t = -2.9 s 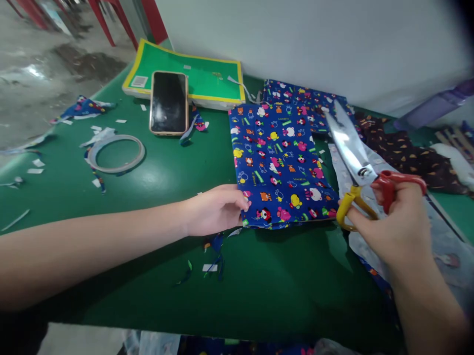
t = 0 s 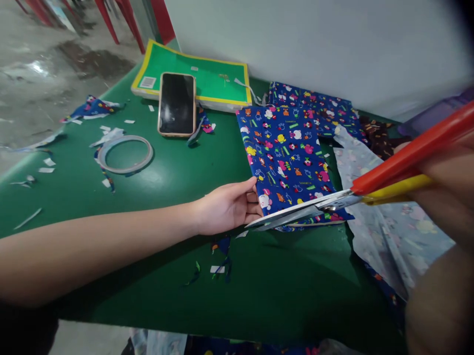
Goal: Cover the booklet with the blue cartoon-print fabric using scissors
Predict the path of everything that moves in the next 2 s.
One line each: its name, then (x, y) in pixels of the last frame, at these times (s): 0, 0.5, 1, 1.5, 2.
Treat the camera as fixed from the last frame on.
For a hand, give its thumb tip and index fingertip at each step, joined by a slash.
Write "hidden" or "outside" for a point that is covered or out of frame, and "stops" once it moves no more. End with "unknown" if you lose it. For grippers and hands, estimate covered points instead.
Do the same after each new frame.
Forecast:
left hand: (258, 179)/(266, 195) (259, 178)/(264, 195) (258, 176)/(270, 192) (270, 191)/(276, 192) (268, 194)/(271, 201)

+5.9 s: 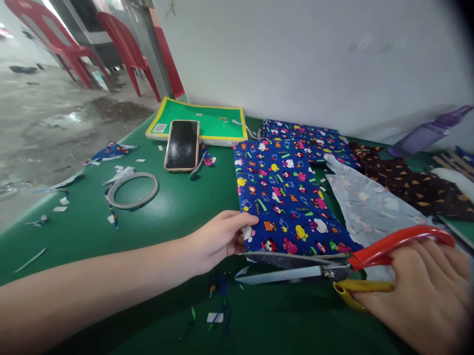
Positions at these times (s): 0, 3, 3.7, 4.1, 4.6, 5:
scissors with red and yellow handles: hidden (376, 253) (357, 228) (362, 219) (357, 211) (350, 211)
left hand: (262, 219)/(261, 224) (259, 220)/(259, 226) (257, 252)/(275, 222) (257, 251)/(271, 225) (252, 236)/(260, 212) (246, 217)/(253, 199)

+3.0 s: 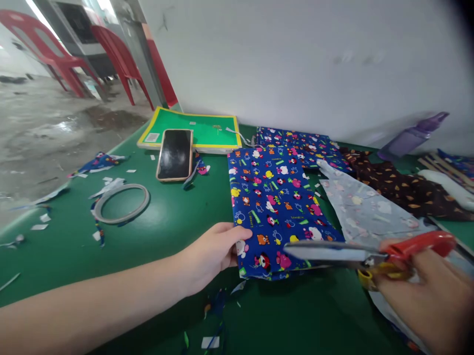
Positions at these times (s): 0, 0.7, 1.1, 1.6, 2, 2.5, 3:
scissors with red and yellow handles: (374, 259) (353, 234) (358, 224) (352, 216) (346, 216) (334, 232) (320, 231)
left hand: (254, 231)/(255, 237) (254, 265)/(271, 232) (254, 264)/(268, 235) (249, 248)/(256, 222) (241, 228)/(248, 208) (218, 199)/(217, 192) (252, 207)/(244, 184)
right hand: (378, 264)/(395, 273) (366, 251)/(382, 252) (363, 242)/(377, 239) (346, 236)/(358, 225) (343, 239)/(352, 227) (327, 254)/(345, 231) (321, 254)/(327, 228)

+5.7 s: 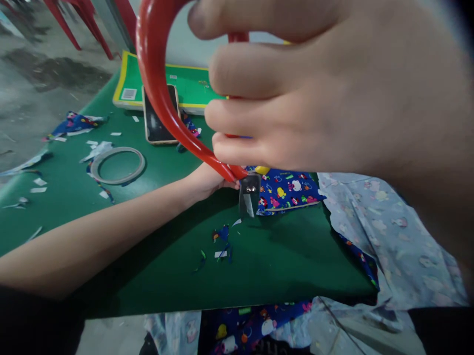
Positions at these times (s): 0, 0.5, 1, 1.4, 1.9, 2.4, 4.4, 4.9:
scissors with red and yellow handles: hidden hidden (319, 176) (326, 169) (315, 180) (309, 205) stops
folded blue cartoon-print fabric: (285, 187) (258, 156) (269, 159) (271, 162) (266, 160) stops
left hand: (248, 169)/(249, 157) (249, 166)/(247, 155) (253, 175)/(255, 169) (249, 187)/(250, 186) (248, 189)/(247, 189) (251, 184)/(255, 180) stops

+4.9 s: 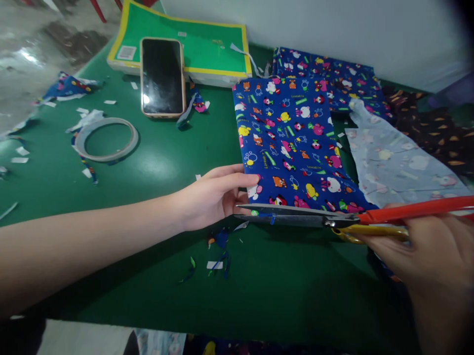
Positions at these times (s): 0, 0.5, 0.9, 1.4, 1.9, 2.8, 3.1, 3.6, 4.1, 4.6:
scissors with red and yellow handles: (346, 220) (347, 219) (343, 219) (349, 218) (348, 218) (351, 219) (352, 220) (362, 218) (362, 213) (355, 227)

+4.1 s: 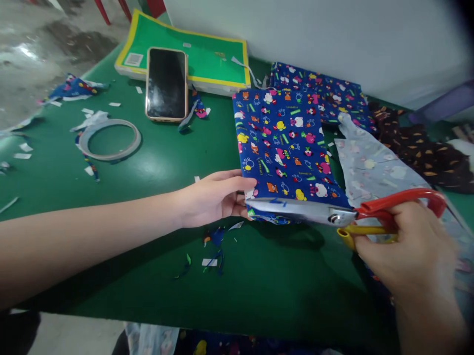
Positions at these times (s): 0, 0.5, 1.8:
scissors with red and yellow handles: (347, 216) (339, 228) (336, 220)
right hand: (352, 219)/(376, 220) (342, 226)/(377, 236) (346, 225)/(367, 224)

